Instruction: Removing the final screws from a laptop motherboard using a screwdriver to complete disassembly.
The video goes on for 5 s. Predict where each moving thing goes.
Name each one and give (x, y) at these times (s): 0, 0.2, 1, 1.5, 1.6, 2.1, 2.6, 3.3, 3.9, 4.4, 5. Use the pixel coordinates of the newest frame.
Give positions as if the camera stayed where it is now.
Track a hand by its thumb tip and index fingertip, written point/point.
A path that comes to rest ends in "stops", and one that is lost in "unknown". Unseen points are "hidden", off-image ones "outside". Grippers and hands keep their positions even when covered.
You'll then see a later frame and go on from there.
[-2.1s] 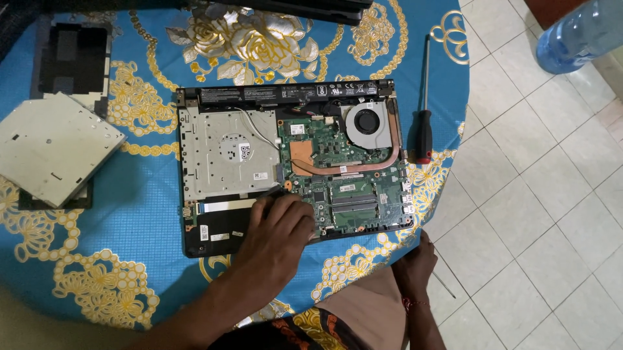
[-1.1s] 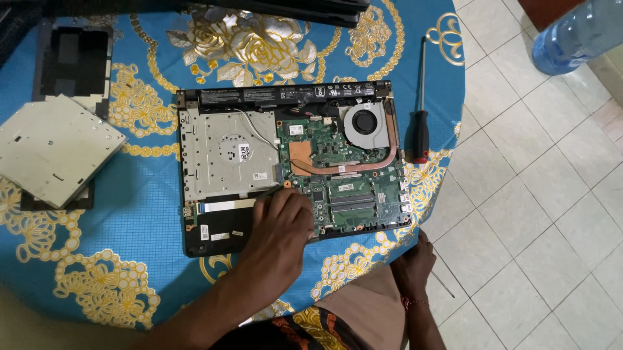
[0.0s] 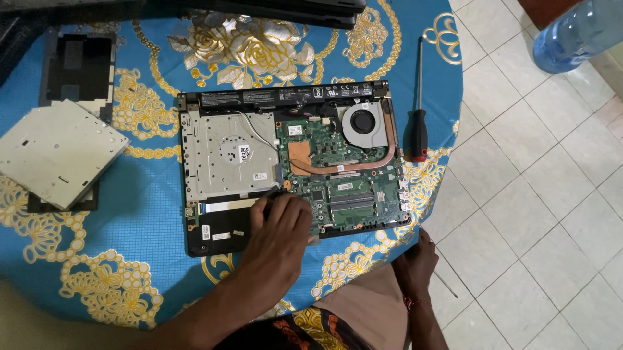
left hand: (308, 239)/(313, 221) (309, 239)/(312, 225) (307, 250)/(302, 234) (301, 248)/(312, 229) (301, 250)/(315, 227) (301, 256)/(313, 229) (303, 257)/(313, 235) (305, 252)/(312, 233) (305, 248)/(310, 237) (306, 243)/(308, 235) (313, 240)/(308, 229)

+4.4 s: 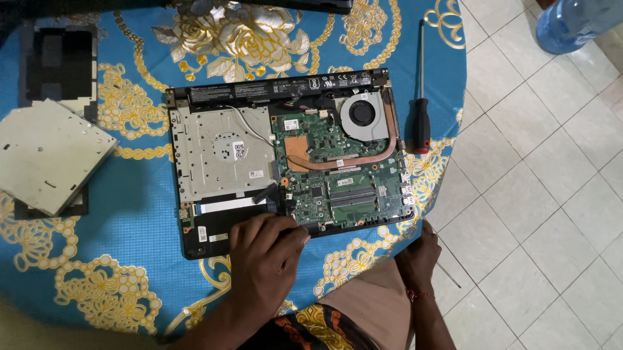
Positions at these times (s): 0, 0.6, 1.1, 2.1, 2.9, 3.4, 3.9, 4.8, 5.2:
left hand: (304, 241)/(306, 233) (310, 237)/(305, 226) (309, 236)/(306, 228) (317, 236)/(309, 231) (324, 254)/(331, 229) (326, 262)/(333, 238) (332, 231)/(333, 229) (319, 240)/(320, 234) (318, 232)/(324, 228)

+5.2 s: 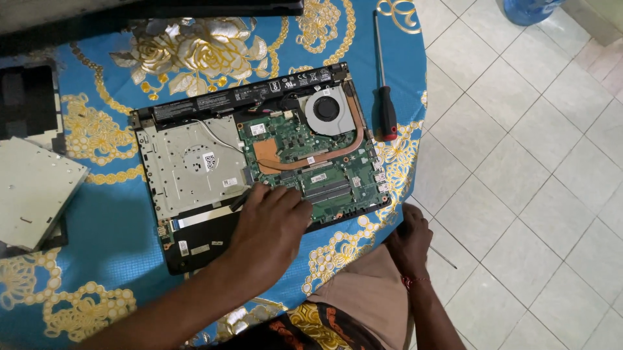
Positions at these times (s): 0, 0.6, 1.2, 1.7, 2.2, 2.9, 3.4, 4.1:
blue-handled screwdriver: (434, 251) (464, 252) (473, 317) (412, 277) (429, 280) (412, 256) (417, 256) (409, 253)
left hand: (295, 227)/(300, 222) (300, 249)/(300, 232) (309, 254)/(311, 222) (292, 241)/(299, 220) (293, 234)/(303, 215) (291, 228)/(302, 221) stops
right hand: (383, 222)/(394, 208) (465, 241)/(484, 226) (469, 309)/(470, 291) (389, 279)/(434, 261) (414, 277)/(414, 263) (402, 252)/(398, 240) (408, 254)/(405, 242) (401, 249)/(397, 238)

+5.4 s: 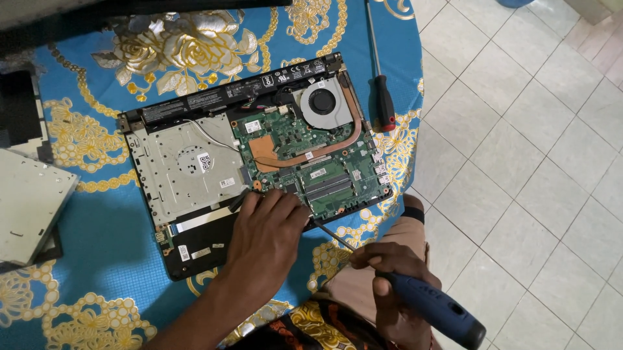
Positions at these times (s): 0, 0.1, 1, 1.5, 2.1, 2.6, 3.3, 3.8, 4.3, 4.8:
blue-handled screwdriver: (394, 278) (395, 278) (398, 274) (397, 274) (399, 275) (400, 273) (404, 272) (415, 273) (403, 270) (403, 264)
left hand: (295, 229)/(303, 217) (296, 232)/(302, 216) (320, 271)/(310, 233) (322, 268)/(310, 228) stops
right hand: (379, 277)/(379, 263) (379, 277)/(380, 263) (388, 279)/(390, 263) (386, 279)/(389, 264) (390, 280)/(392, 263) (390, 276)/(391, 262) (394, 276)/(394, 260) (403, 277)/(405, 259) (392, 275)/(394, 261) (394, 269)/(395, 257)

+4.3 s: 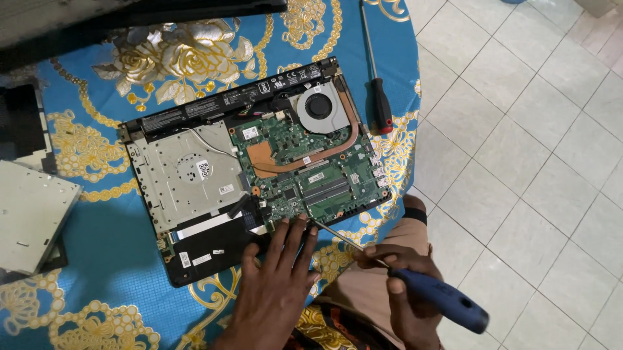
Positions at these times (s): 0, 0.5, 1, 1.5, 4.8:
blue-handled screwdriver: (401, 274) (402, 268) (397, 262) (403, 263) hidden
left hand: (321, 277)/(310, 232) (321, 276)/(311, 232) (321, 273)/(311, 230) (327, 273)/(311, 224) (86, 166)/(75, 152)
right hand: (390, 279)/(393, 265) (392, 273)/(393, 261) (392, 269)/(393, 264) (399, 269)/(397, 262) (388, 218)/(390, 202)

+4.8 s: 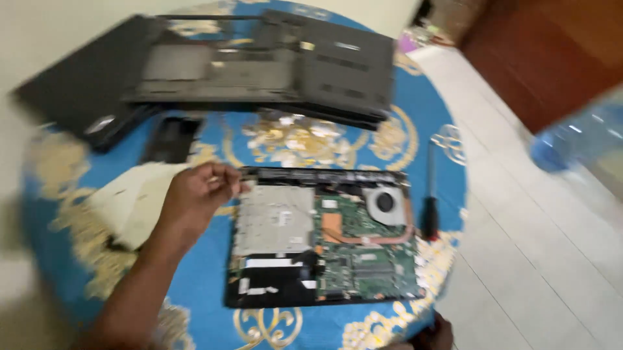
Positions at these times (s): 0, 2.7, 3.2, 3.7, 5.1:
silver optical drive: (131, 202) (131, 202) (148, 192) (157, 188) (252, 279)
left hand: (236, 191)/(236, 181) (243, 159)/(260, 147) (193, 222)/(150, 172) (184, 212)/(146, 167) (230, 287)/(263, 264)

